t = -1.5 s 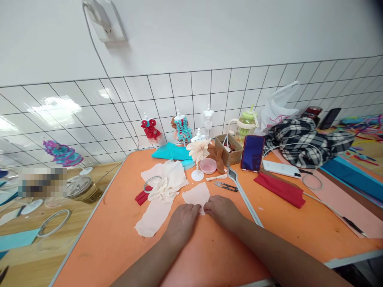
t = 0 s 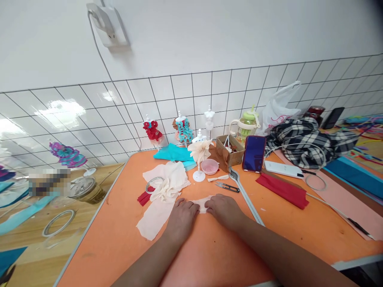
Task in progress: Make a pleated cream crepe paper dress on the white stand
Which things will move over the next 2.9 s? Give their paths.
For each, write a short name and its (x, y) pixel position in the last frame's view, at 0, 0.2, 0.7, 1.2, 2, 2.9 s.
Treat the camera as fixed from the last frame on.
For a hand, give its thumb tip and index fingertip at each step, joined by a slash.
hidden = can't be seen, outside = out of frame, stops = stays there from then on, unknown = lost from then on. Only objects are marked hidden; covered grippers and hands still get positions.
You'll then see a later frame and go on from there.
left hand: (196, 209)/(200, 211) (197, 210)/(199, 212) (196, 209)/(200, 210) (201, 209)/(200, 210) (203, 213)/(204, 209) (205, 210)/(204, 212)

